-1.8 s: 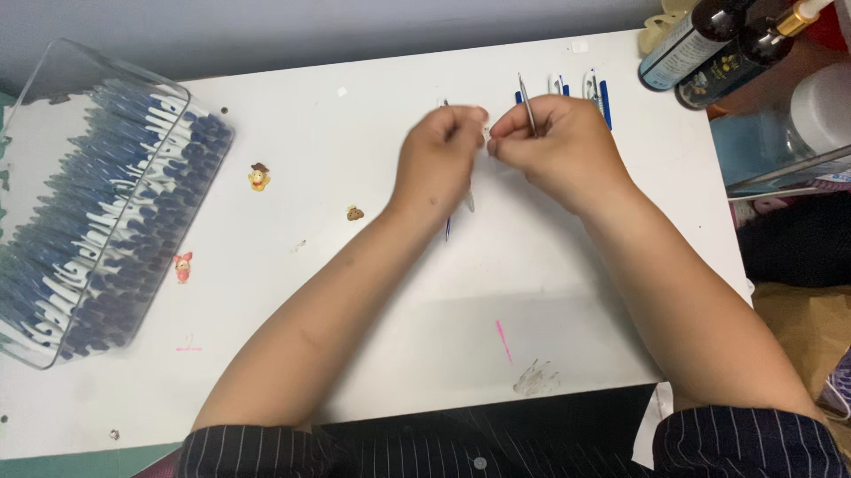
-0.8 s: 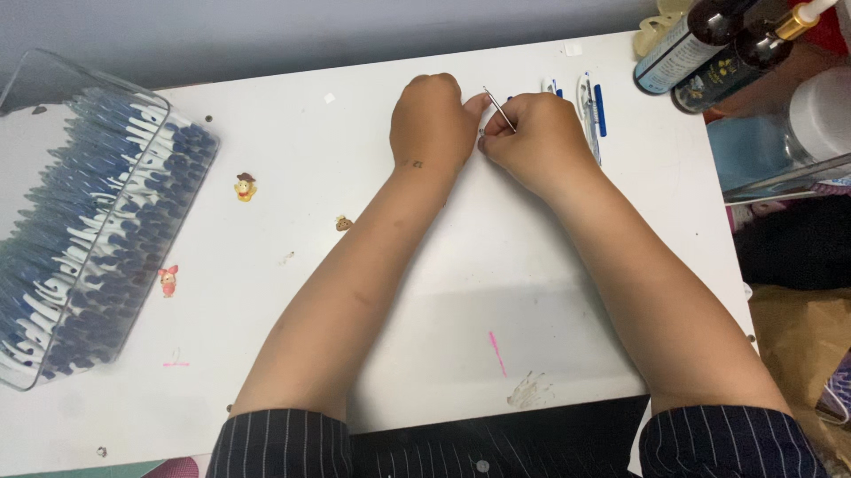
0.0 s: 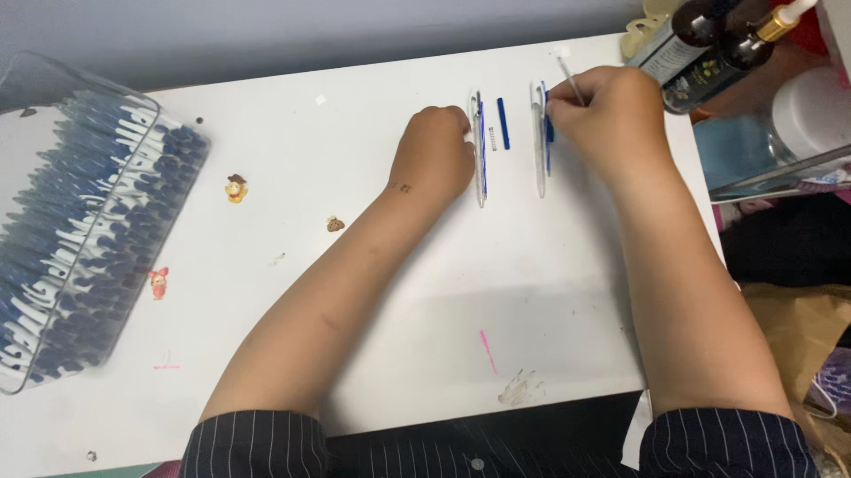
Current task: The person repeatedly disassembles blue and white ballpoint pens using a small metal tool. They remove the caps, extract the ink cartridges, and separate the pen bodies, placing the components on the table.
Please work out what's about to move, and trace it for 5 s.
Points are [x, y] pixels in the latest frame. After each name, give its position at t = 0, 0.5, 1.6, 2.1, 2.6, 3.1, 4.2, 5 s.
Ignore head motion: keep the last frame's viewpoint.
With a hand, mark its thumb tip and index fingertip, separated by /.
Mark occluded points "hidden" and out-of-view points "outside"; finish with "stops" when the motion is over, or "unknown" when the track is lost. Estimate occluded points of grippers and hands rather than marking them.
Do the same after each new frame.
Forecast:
thin metal tool: [574, 86] [612, 74] [676, 143] [663, 181] [635, 204] stops
clear pen barrel with white clip: [477, 146] [499, 143] stops
blue ink cartridge: [483, 149] [505, 145] stops
blue and white ballpoint pen: hidden hidden hidden hidden [397, 371] [457, 413] [567, 215] [550, 360]
blue and white ballpoint pen: hidden hidden hidden hidden hidden hidden [74, 168] [420, 288]
left hand: [454, 145]/[464, 140] [475, 138]/[472, 150] [41, 217]/[31, 190] [67, 202]/[90, 183] [406, 393]/[396, 366] [444, 443]/[460, 427] [68, 174]/[74, 165] [421, 301]/[448, 284]
right hand: [560, 106]/[549, 106] [591, 94]/[585, 96] [678, 146]/[678, 149] [655, 144]/[662, 161] [469, 355]/[399, 342] [525, 428]/[507, 434] [562, 213]/[563, 208] [469, 328]/[493, 319]

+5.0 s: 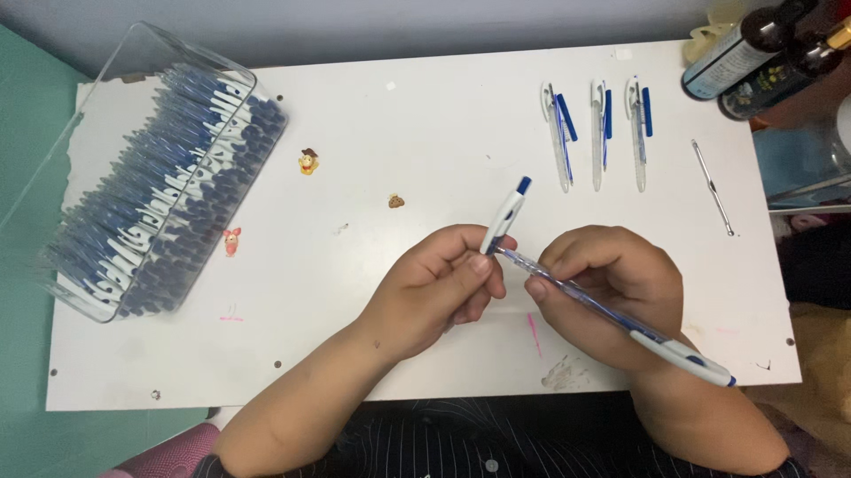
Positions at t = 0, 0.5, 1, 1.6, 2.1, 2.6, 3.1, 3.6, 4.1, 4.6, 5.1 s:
blue and white ballpoint pen: [614, 316] [597, 318] [610, 307] [623, 262] [593, 259] [560, 311] [556, 315] [536, 334] [567, 266] [506, 120] [474, 306]
blue and white ballpoint pen: [487, 250] [487, 255] [485, 258] [506, 270] [459, 299] [448, 291] [451, 293] [452, 287] [465, 303] [431, 278] [413, 248]
blue pen cap: [524, 186] [514, 187] [508, 190] [539, 224] [496, 233] [467, 213] [464, 215] [463, 213] [499, 237] [498, 175] [498, 129]
left hand: [488, 260]/[512, 249] [489, 262]/[504, 253] [482, 265]/[508, 259] [494, 269]/[510, 263] [480, 245]/[495, 257] [458, 227]/[475, 230] [454, 230]/[480, 230] [453, 231]/[476, 229] [481, 251]/[496, 268] [439, 233]/[464, 211] [394, 189]/[407, 182]
right hand: [533, 286]/[561, 276] [519, 272]/[547, 272] [536, 272]/[551, 270] [545, 223]/[537, 227] [521, 222]/[499, 210] [488, 287]/[503, 273] [488, 273]/[490, 275] [484, 280]/[486, 282] [500, 238]/[497, 238] [536, 126]/[510, 136] [437, 285]/[423, 267]

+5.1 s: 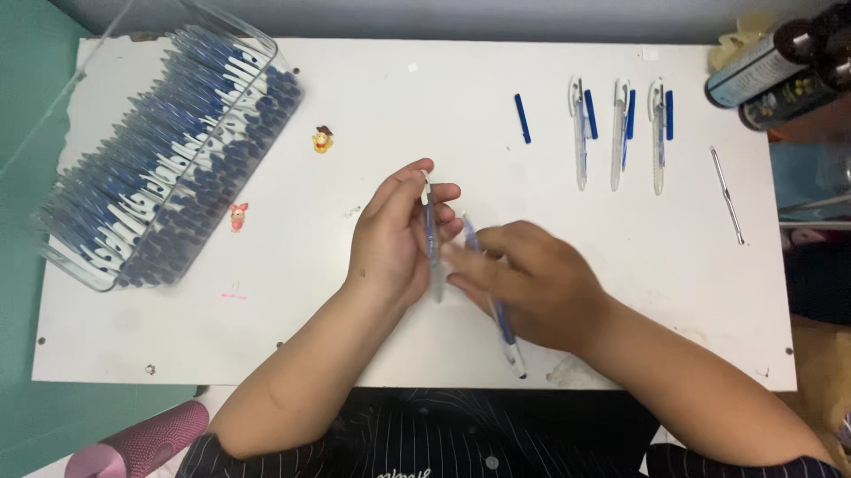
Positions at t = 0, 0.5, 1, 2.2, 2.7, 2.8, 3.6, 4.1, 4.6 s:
blue and white ballpoint pen: [495, 299] [552, 283] [562, 309] [631, 259] [653, 231] [652, 230] [645, 219] [644, 217] [566, 236]
blue and white ballpoint pen: [432, 236] [506, 239] [508, 245] [607, 198] [641, 176] [640, 174] [634, 167] [633, 166] [534, 174]
blue pen cap: [523, 118] [523, 118] [523, 118] [523, 118] [523, 118] [523, 118] [538, 122] [544, 123] [551, 128]
blue ink cartridge: hidden hidden [455, 170] [507, 124] [504, 131] [507, 128] [533, 120] [539, 120] [540, 128]
left hand: [418, 174]/[430, 168] [435, 190]/[460, 185] [435, 135]/[441, 127] [509, 150]/[483, 152] [488, 136]/[481, 140] [491, 132]/[485, 137] [532, 134]/[515, 140] [545, 132]/[523, 135] [525, 167]/[529, 177]
right hand: [456, 275]/[447, 256] [492, 242]/[490, 222] [515, 274]/[508, 256] [595, 205]/[602, 198] [633, 175]/[639, 168] [633, 176]/[638, 169] [627, 167]/[631, 159] [628, 165]/[633, 157] [543, 193]/[536, 178]

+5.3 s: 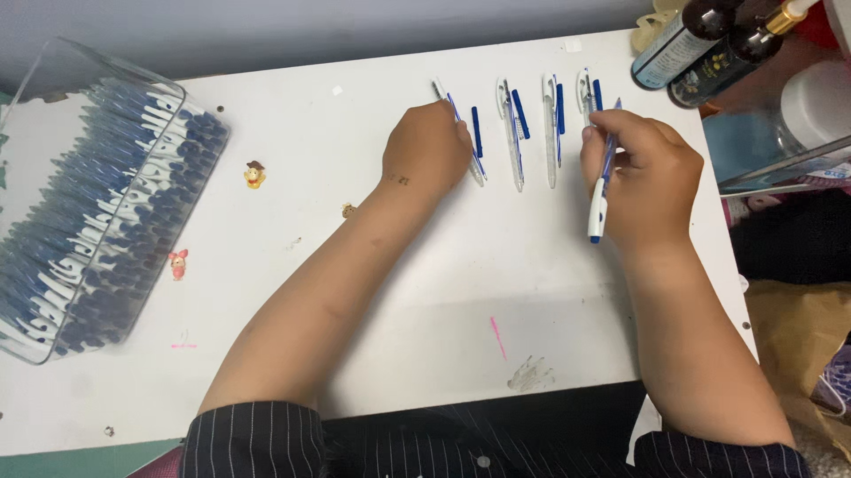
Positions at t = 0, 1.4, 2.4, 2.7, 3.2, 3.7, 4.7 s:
blue and white ballpoint pen: [606, 170] [642, 174] [619, 280] [564, 315] [556, 310] [592, 297] [570, 255]
blue and white ballpoint pen: hidden hidden [443, 249] [446, 253] [447, 253] [457, 257] [462, 279]
left hand: [453, 125]/[449, 145] [132, 179]/[150, 164] [431, 259]/[472, 229] [440, 256]/[472, 236] [449, 262]/[466, 229] [453, 266]/[477, 236] [447, 257]/[491, 252]
right hand: [599, 140]/[589, 125] [609, 139]/[606, 124] [554, 259]/[549, 218] [483, 291]/[483, 261] [484, 270]/[475, 255] [516, 270]/[503, 249] [500, 226]/[488, 225]

